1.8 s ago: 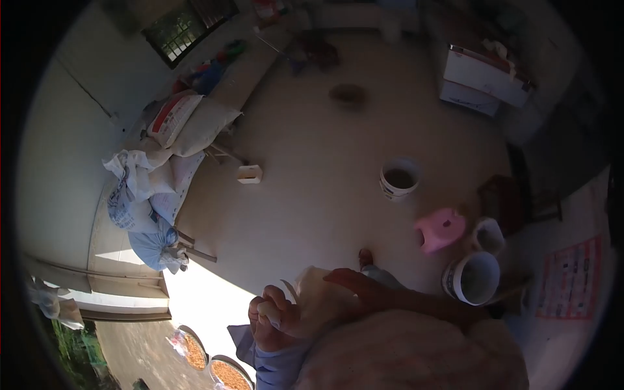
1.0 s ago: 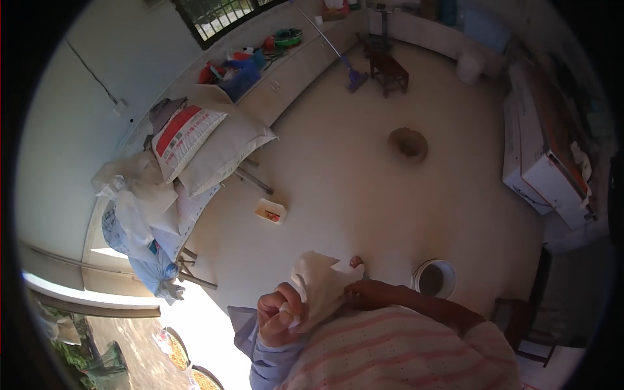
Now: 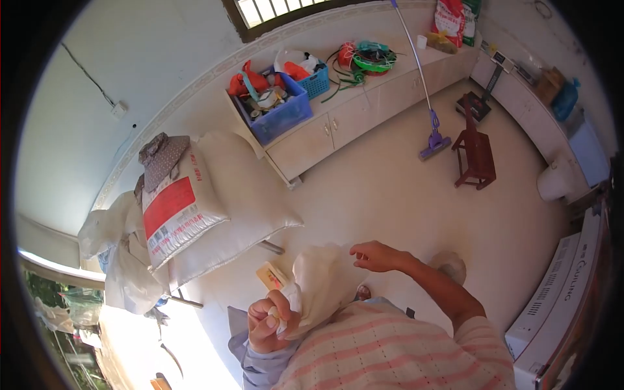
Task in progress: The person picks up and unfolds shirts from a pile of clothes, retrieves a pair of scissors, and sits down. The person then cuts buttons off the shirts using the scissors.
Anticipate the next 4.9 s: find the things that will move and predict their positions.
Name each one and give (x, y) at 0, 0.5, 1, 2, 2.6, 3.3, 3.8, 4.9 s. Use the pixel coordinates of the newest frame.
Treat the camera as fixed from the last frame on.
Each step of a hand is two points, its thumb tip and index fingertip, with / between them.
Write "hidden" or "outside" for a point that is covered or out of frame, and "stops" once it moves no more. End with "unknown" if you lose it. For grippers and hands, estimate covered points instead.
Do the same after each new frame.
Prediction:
white shirt: (320, 283) (281, 104) (273, 70) (269, 74) (288, 144) (322, 250) (253, 367) outside
light blue shirt: (253, 356) (243, 139) (265, 69) (325, 67) (369, 141) (408, 216) (323, 365) outside
metal scissors: hidden hidden hidden hidden (249, 70) (280, 257) (244, 381) outside
left hand: (268, 318)/(279, 321) (249, 122)/(257, 122) (250, 75)/(255, 74) (279, 74)/(286, 73) (280, 126)/(286, 122) (312, 217)/(324, 212) (251, 348)/(258, 343) outside
right hand: (359, 263)/(356, 254) (327, 141)/(326, 140) (306, 88)/(305, 89) (281, 94)/(284, 98) (251, 64)/(248, 69) (247, 206)/(258, 222) (217, 348)/(234, 340) outside

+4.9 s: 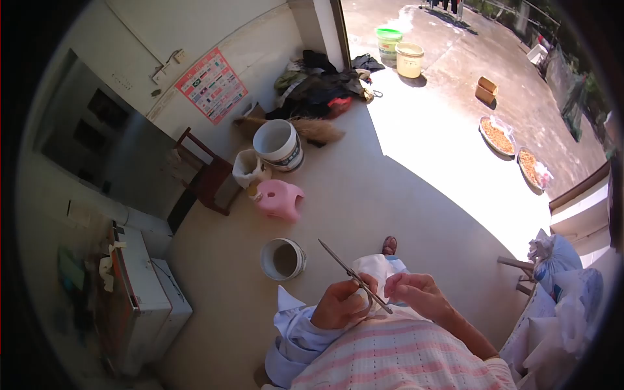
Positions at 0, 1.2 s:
white shirt: (375, 273) (293, 37)
light blue shirt: (295, 336) (268, 39)
metal scissors: (356, 277) (283, 41)
left hand: (362, 297)/(369, 296) (277, 39)/(284, 43)
right hand: (399, 289)/(393, 296) (294, 7)/(291, 10)

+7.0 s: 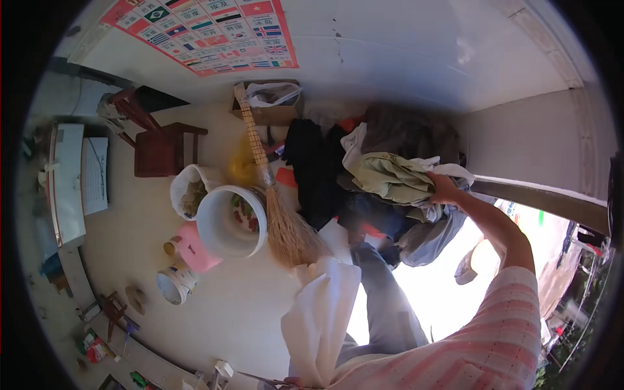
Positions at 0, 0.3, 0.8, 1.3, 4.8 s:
white shirt: (320, 314) (283, 381) outside outside hidden
metal scissors: (268, 380) outside outside outside hidden
bundle of green, brown and white clothes: (395, 180) (392, 240) (334, 340) (275, 339) (236, 348)
grey-blue checked shirt: (434, 239) (444, 279) (459, 280) (426, 307) hidden
right hand: (431, 200)/(426, 177) (432, 298)/(423, 268) outside/(327, 379) outside/(274, 381) unknown

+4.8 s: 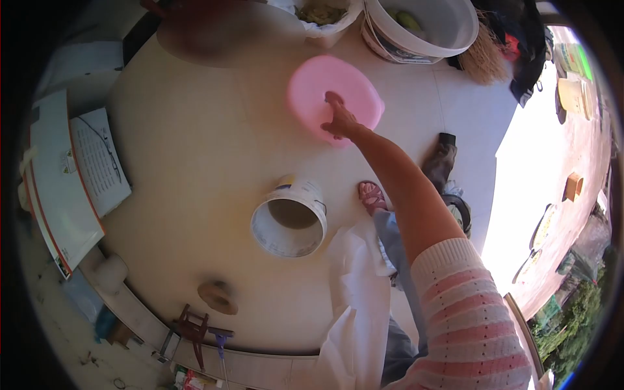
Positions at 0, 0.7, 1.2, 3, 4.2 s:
white shirt: hidden (320, 349) hidden hidden (378, 335)
metal scissors: hidden outside hidden hidden (364, 365)
pink plastic stool: hidden (423, 215) hidden (397, 336) (397, 336)
grey-blue checked shirt: hidden (426, 281) (426, 281) hidden (359, 305)

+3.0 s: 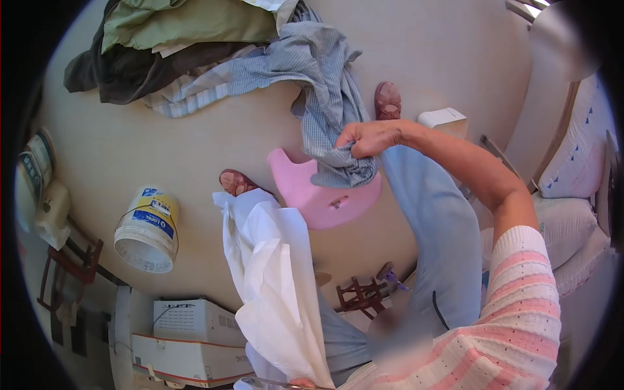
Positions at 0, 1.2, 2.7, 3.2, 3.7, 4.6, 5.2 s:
white shirt: hidden (204, 284) hidden (170, 372) outside (296, 268) (250, 252)
light blue shirt: hidden (229, 363) hidden outside stops
metal scissors: hidden (237, 372) hidden hidden outside (222, 290) (240, 237)

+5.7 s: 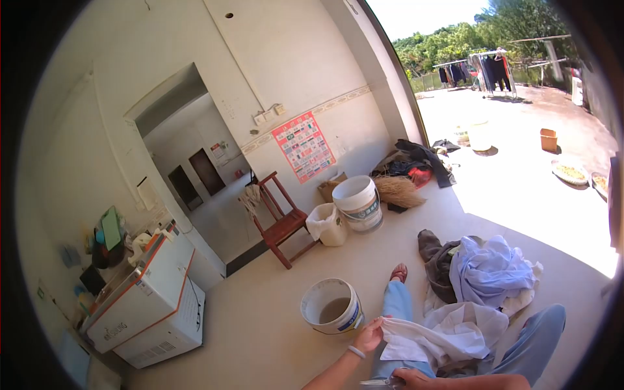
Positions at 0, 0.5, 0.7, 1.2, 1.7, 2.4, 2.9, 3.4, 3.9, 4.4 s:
white shirt: (444, 333) (449, 339) (451, 341) (448, 335) (457, 330) (470, 283) (447, 268) (395, 188) (280, 140) (279, 158)
metal scissors: (387, 383) (444, 380) (470, 375) (506, 379) (519, 349) (490, 313) (478, 306) (393, 230) (286, 144) (273, 124)

